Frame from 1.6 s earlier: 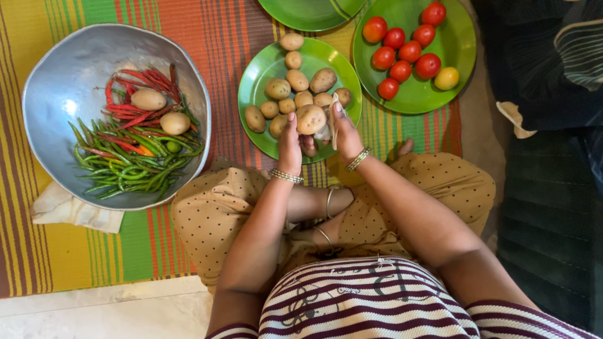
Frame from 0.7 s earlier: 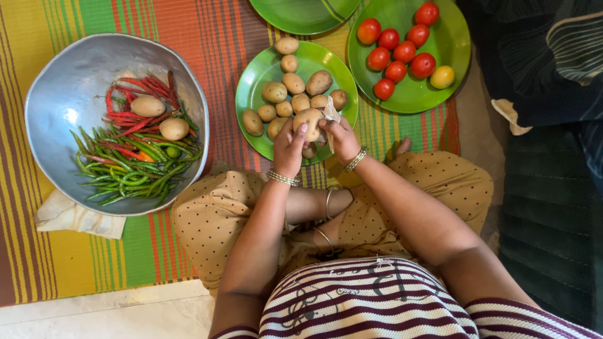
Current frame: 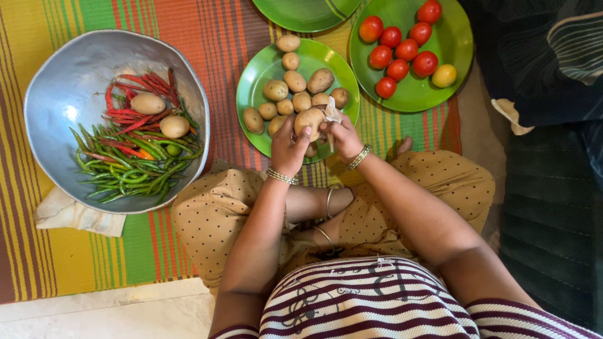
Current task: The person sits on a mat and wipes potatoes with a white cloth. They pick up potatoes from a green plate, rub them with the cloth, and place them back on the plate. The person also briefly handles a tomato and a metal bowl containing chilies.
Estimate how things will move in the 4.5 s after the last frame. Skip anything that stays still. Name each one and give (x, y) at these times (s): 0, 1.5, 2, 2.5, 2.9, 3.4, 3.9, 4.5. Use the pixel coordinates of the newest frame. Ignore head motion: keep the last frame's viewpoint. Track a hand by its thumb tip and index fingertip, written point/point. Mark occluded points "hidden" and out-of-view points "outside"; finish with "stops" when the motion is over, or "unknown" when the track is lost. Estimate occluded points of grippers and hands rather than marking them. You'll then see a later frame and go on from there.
small white cloth: (333, 114) hidden (322, 130) (316, 125) (334, 111) (333, 109) (343, 112) (321, 132)
large round potato: (309, 122) (321, 145) (320, 129) (329, 134) (342, 67) hidden hidden (343, 106)
left hand: (310, 127)/(306, 121) (338, 157)/(314, 116) (312, 133)/(299, 112) (313, 133)/(291, 112) (317, 81)/(323, 50) (329, 80)/(332, 61) (340, 82)/(328, 52) (238, 127)/(219, 105)
right hand: (325, 126)/(318, 115) (320, 114)/(310, 126) (316, 123)/(307, 129) (314, 124)/(312, 125) (342, 100)/(330, 100) (345, 101)/(330, 98) (352, 100)/(335, 99) (320, 141)/(324, 134)

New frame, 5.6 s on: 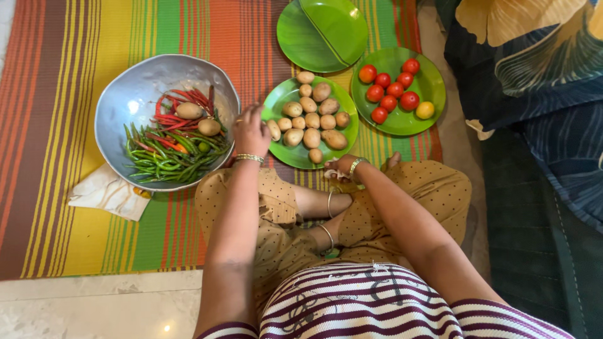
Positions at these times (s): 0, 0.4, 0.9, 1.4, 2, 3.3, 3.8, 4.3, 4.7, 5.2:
small white cloth: (333, 172) (341, 155) (350, 144) (345, 130) (335, 122) (333, 142) (342, 139) (340, 137) (335, 137) (333, 137)
oval potato: (273, 130) (273, 130) (273, 130) (273, 130) (273, 130) (273, 130) (290, 151) (269, 139) (271, 135) (274, 134)
left hand: (262, 123)/(260, 104) (285, 145)/(282, 124) (290, 163)/(283, 144) (286, 142)/(273, 137) (285, 97)/(269, 86) (283, 131)/(268, 116) (290, 160)/(281, 144) (279, 146)/(259, 135) (279, 138)/(259, 133) (288, 137)/(277, 127)
right hand: (324, 163)/(329, 173) (334, 150)/(336, 146) (342, 148)/(348, 143) (344, 136)/(353, 129) (334, 127)/(338, 119) (331, 151)/(340, 143) (338, 148)/(350, 139) (337, 145)/(346, 133) (332, 142)/(339, 135) (329, 142)/(335, 134)

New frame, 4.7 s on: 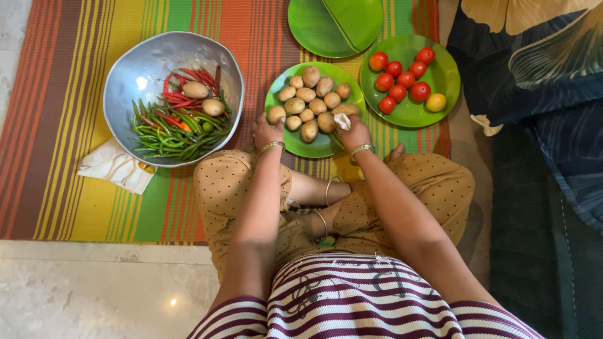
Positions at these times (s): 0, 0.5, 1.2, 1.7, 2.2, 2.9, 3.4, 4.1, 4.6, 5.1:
small white cloth: (342, 121) (340, 121) (331, 130) (329, 133) (340, 118) (315, 141) (313, 141) (314, 136) stops
brown potato: (326, 121) (326, 121) (325, 129) (325, 128) (328, 134) (309, 134) (307, 134) (308, 140) stops
small oval potato: (309, 131) (309, 131) (314, 140) (314, 139) (311, 137) (301, 137) (293, 137) stops
left hand: (283, 119)/(264, 113) (292, 119)/(282, 107) (317, 152)/(316, 127) (317, 151)/(312, 127) (313, 135)/(306, 120) (290, 130)/(292, 114) (295, 145)/(279, 121) (290, 120)/(278, 104) (293, 119)/(281, 110) (304, 112)/(286, 100)
right hand: (338, 127)/(346, 120) (336, 127)/(342, 118) (329, 137)/(334, 119) (326, 143)/(332, 121) (335, 127)/(344, 112) (317, 148)/(312, 124) (316, 147)/(309, 129) (317, 142)/(311, 126) stops

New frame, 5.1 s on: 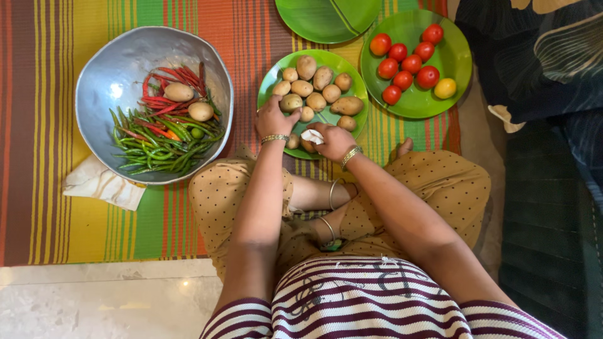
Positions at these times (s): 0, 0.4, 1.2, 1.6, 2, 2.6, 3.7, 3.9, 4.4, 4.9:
small white cloth: (312, 137) (314, 138) (359, 99) (376, 102) (365, 122) (346, 136) (319, 136) (314, 140) (314, 140) (335, 127)
smooth tan potato: (201, 111) (201, 111) (201, 111) (201, 111) (201, 111) (201, 111) (193, 106) (200, 108) (200, 97) (252, 106)
greenish potato: (291, 102) (276, 103) (267, 101) (271, 105) stops
left hand: (300, 110)/(280, 97) (283, 112)/(268, 94) (301, 114)/(295, 97) (282, 114)/(254, 100) (282, 121)/(260, 111) (296, 138)/(280, 119) (200, 105)/(178, 94) (209, 108)/(187, 98) (214, 93)/(194, 87) (332, 146)/(321, 120)
right hand: (313, 143)/(308, 128) (314, 144)/(309, 129) (356, 104)/(359, 98) (372, 104)/(377, 99) (358, 124)/(357, 131) (343, 144)/(349, 144) (316, 142)/(320, 129) (314, 147)/(313, 135) (313, 147)/(312, 136) (325, 121)/(314, 126)

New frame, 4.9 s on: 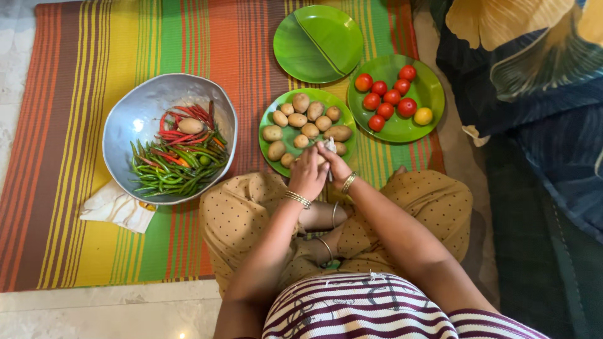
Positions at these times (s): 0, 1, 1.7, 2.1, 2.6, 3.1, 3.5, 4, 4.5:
small white cloth: (330, 148) (380, 139) (342, 138) (341, 136) (330, 145) (313, 146) (302, 148) (320, 145) (318, 144)
smooth tan potato: (257, 134) (355, 145) (327, 154) (327, 154) (315, 148) (305, 150) (309, 151) stops
left hand: (327, 163)/(316, 141) (337, 202)/(338, 199) (333, 165)/(318, 148) (333, 165)/(319, 149) (318, 158)/(310, 137) (312, 153)/(299, 137) (301, 148)/(299, 139) (309, 150)/(310, 142) (297, 147)/(311, 156)
right hand: (321, 142)/(311, 148) (371, 129)/(352, 135) (342, 135)/(334, 146) (337, 132)/(334, 147) (324, 137)/(318, 148) (321, 142)/(310, 127) (306, 149)/(304, 134) (328, 141)/(325, 139) (325, 138)/(316, 141)

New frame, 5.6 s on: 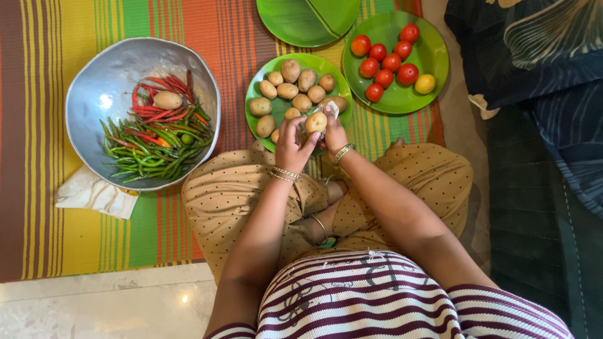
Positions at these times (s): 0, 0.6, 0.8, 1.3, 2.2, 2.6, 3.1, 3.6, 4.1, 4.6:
small white cloth: (331, 110) (329, 110) (328, 111) (333, 110) (334, 109) (332, 110) (330, 110) (328, 113) (326, 113) (319, 117)
smooth tan potato: (316, 123) (315, 124) (313, 126) (318, 124) (319, 121) (316, 125) (316, 126) (314, 130) (314, 133) (307, 131)
left hand: (317, 134)/(304, 120) (317, 136)/(307, 122) (317, 137)/(306, 124) (318, 136)/(299, 124) (320, 138)/(312, 117) (316, 138)/(311, 127) (318, 140)/(310, 129) (316, 142)/(314, 130) (319, 145)/(307, 122) (318, 142)/(302, 117)
right hand: (329, 106)/(316, 117) (327, 107)/(315, 122) (324, 109)/(314, 128) (330, 106)/(319, 119) (332, 106)/(319, 120) (328, 107)/(317, 118) (327, 108)/(318, 120) (325, 113)/(316, 122) (323, 114)/(316, 134) (318, 119)/(301, 128)

